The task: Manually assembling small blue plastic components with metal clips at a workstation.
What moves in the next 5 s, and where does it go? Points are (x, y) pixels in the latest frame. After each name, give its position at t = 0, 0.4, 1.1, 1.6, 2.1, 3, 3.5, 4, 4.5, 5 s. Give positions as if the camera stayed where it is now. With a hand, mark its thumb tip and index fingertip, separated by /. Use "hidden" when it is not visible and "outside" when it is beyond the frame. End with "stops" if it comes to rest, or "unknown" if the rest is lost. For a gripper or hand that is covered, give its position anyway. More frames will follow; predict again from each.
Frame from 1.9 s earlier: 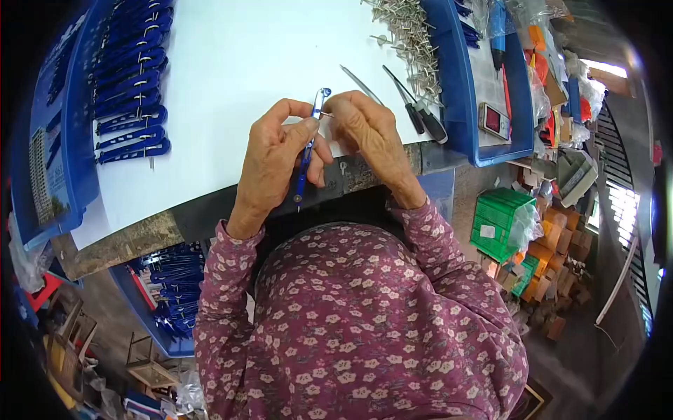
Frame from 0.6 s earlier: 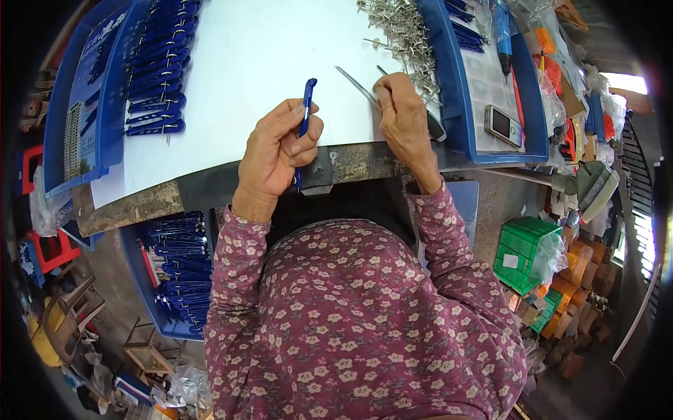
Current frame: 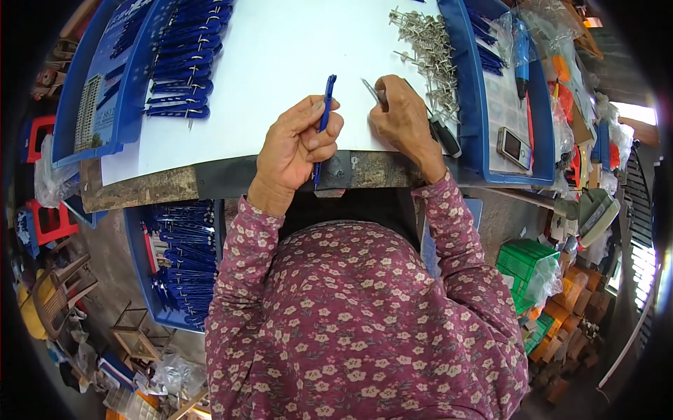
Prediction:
slim silver metal tool: (376, 97) (375, 98) (375, 110) (378, 116) (355, 104) (345, 114) (344, 114) (337, 117) (335, 115) (336, 111)
cross-shaped metal pin: hidden hidden hidden hidden (386, 127) (373, 144) (366, 145) (360, 147) stops
left hand: (315, 103)/(334, 106) (317, 99)/(333, 102) (307, 92)/(324, 93) (304, 97)/(324, 98) (306, 99)/(325, 100) (316, 99)/(331, 102) (318, 98)/(329, 103) (319, 101)/(327, 107) (310, 97)/(322, 102) (313, 98)/(324, 103)
right hand: (384, 105)/(384, 90) (387, 106)/(391, 97) (387, 108)/(384, 101) (395, 128)/(394, 122) (358, 117)/(359, 105) (349, 120)/(341, 101) (346, 120)/(339, 101) (338, 127)/(331, 102) (338, 123)/(329, 97) (339, 121)/(330, 103)

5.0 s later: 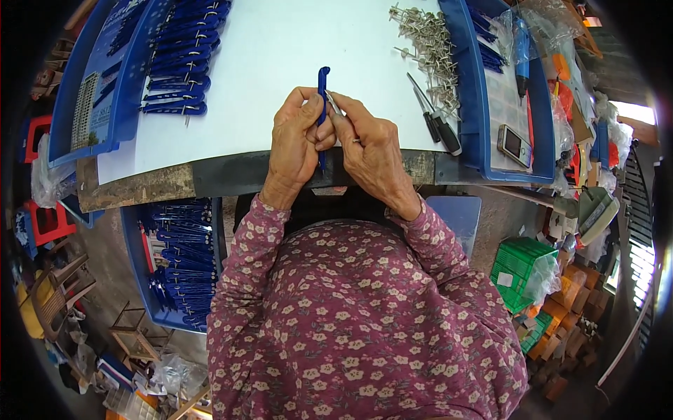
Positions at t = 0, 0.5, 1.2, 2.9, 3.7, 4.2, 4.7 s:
blue plastic arm with hooked end: (321, 115) (321, 116) (337, 98) (336, 127) (335, 133) (337, 125) (327, 120)
slim silver metal tool: (336, 108) (336, 108) (345, 112) (369, 104) (368, 102) (362, 105) (349, 107)
left hand: (313, 94)/(325, 99) (316, 95)/(324, 101) (338, 102)/(338, 107) (337, 108)/(352, 110) (339, 111)/(354, 121) (339, 104)/(347, 106) (326, 99)/(339, 96)
right hand: (339, 118)/(331, 99) (337, 117)/(329, 98) (354, 135)/(346, 107) (376, 103)/(388, 103) (385, 103)/(385, 100) (376, 114)/(378, 117) (358, 119)/(365, 119)

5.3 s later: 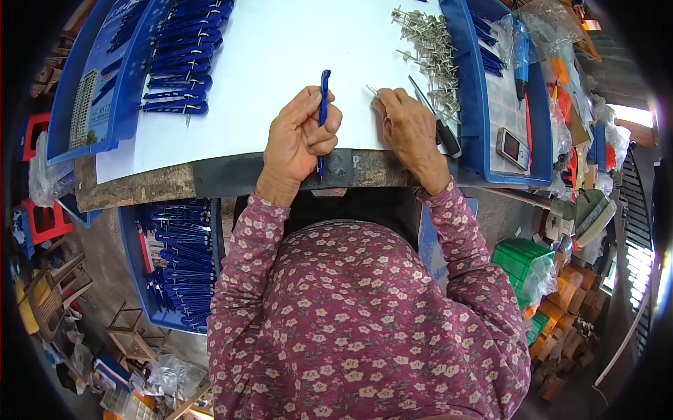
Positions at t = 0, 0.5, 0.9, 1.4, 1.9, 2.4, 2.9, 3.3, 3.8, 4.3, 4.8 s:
blue plastic arm with hooked end: (322, 118) (324, 113) (331, 108) (340, 112) (339, 115) (355, 100) (357, 111) (351, 124) (349, 126) stops
slim silver metal tool: (374, 93) (382, 97) (391, 102) stops
cross-shaped metal pin: hidden (367, 101) (355, 97) (361, 100) (360, 102) (362, 111) (369, 121) (371, 131) (369, 134) stops
left hand: (311, 93)/(328, 96) (316, 88)/(329, 91) (325, 85)/(339, 88) (340, 90)/(348, 93) (340, 90)/(350, 96) (356, 107)/(358, 103) (366, 120)/(362, 116) (366, 128)/(362, 125) (364, 130)/(363, 123) (362, 132)/(361, 128) (359, 132)/(358, 127)
right hand: (379, 107)/(382, 99) (371, 110)/(351, 99) (366, 103)/(343, 108) (373, 104)/(351, 114) (373, 106)/(353, 117) (374, 113)/(356, 122) (379, 127)/(365, 130) (369, 143)/(364, 138) (373, 140)/(364, 141) stops

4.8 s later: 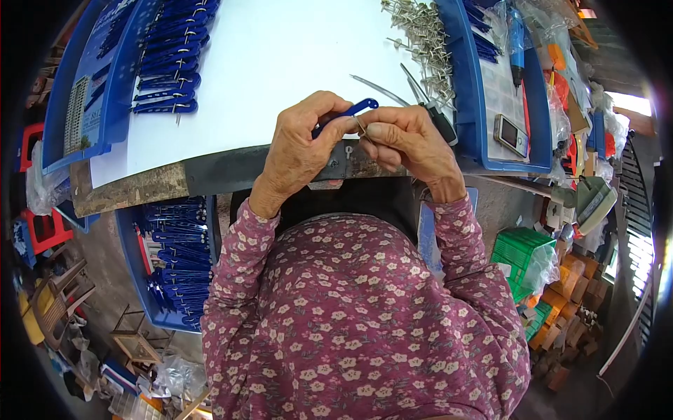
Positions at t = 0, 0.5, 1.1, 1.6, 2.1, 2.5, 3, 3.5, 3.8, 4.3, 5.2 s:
blue plastic arm with hooked end: (334, 118) (332, 114) (329, 113) (326, 112) (324, 113) (322, 111) (318, 110) (314, 110) (318, 108) (308, 128) (317, 99)
cross-shaped metal pin: (360, 126) (356, 119) (350, 120) (347, 119) hidden hidden hidden hidden hidden (330, 104) (330, 99)
left hand: (350, 121)/(349, 116) (349, 116)/(348, 111) (344, 115)/(344, 111) (341, 113)/(342, 108) (336, 114)/(335, 111) (332, 114)/(333, 112) (328, 112)/(328, 111) (325, 112)/(326, 112) (329, 111)/(329, 110) (319, 107)/(327, 102) (305, 85)/(330, 91)
right hand: (367, 127)/(355, 129) (361, 121)/(355, 129) (352, 124)/(349, 124) (350, 123)/(347, 126) (346, 121)/(344, 128) (337, 121)/(339, 130) (330, 116)/(332, 129) (329, 122)/(328, 123) (341, 111)/(332, 122) (337, 109)/(334, 115) (342, 104)/(342, 97)

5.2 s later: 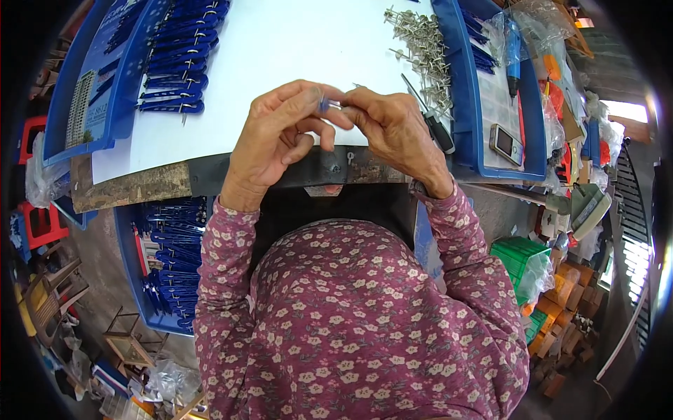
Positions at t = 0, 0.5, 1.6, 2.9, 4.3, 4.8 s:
blue plastic arm with hooked end: (324, 105) (319, 86) (285, 50) (363, 108) (295, 94) (274, 99)
cross-shaped metal pin: (335, 106) (326, 112) hidden hidden (311, 106) (296, 108)
left hand: (314, 91)/(337, 98) (301, 55)/(325, 51) (270, 17)/(300, 6) (369, 115)/(367, 108) (308, 98)/(300, 108) (289, 102)/(282, 113)
right hand: (346, 112)/(347, 104) (333, 119)/(336, 117) (311, 45)/(309, 44) (361, 117)/(365, 92) (445, 146)/(442, 133) (468, 62)/(467, 53)

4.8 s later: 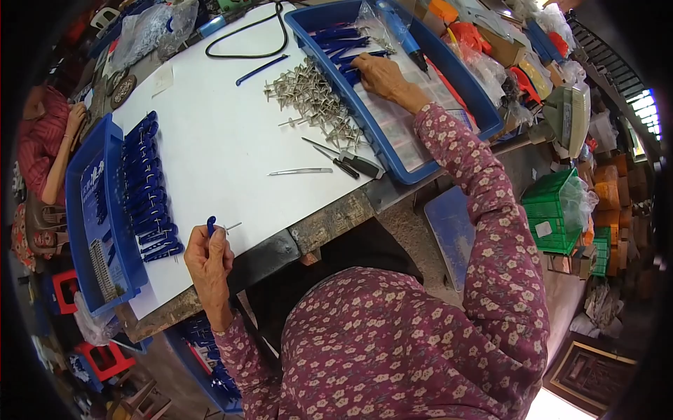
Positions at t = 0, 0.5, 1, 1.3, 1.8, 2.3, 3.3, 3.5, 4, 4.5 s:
blue plastic arm with hooked end: (210, 231) (210, 235) (228, 255) (238, 238) (243, 233) (243, 233) (242, 238) (244, 239) (246, 243) (241, 241)
cross-shaped metal pin: (228, 228) (228, 230) (234, 233) (253, 220) (253, 215) (253, 214) (254, 220) (255, 220) (258, 224) hidden
blue plastic arm with hooked end: hidden hidden (366, 91) (291, 204) (285, 213) (283, 215) (281, 223) (283, 222) (282, 220) (264, 208)
left hand: (219, 228)/(222, 235) (217, 230)/(222, 235) (217, 236)/(231, 219) (251, 223)/(256, 207) (253, 217)/(261, 207) (251, 216)/(259, 206) (253, 223)/(258, 210) (255, 225)/(260, 212) (255, 228)/(264, 218) (259, 219)/(260, 224)
right hand: (362, 73)/(356, 65) (363, 80)/(358, 73) (353, 78)/(354, 71) (283, 185)/(268, 186) (277, 191)/(260, 203) (275, 195)/(260, 201) (277, 208)/(262, 207) (276, 207)/(264, 204) (276, 213)/(270, 208) (269, 214)/(261, 204)

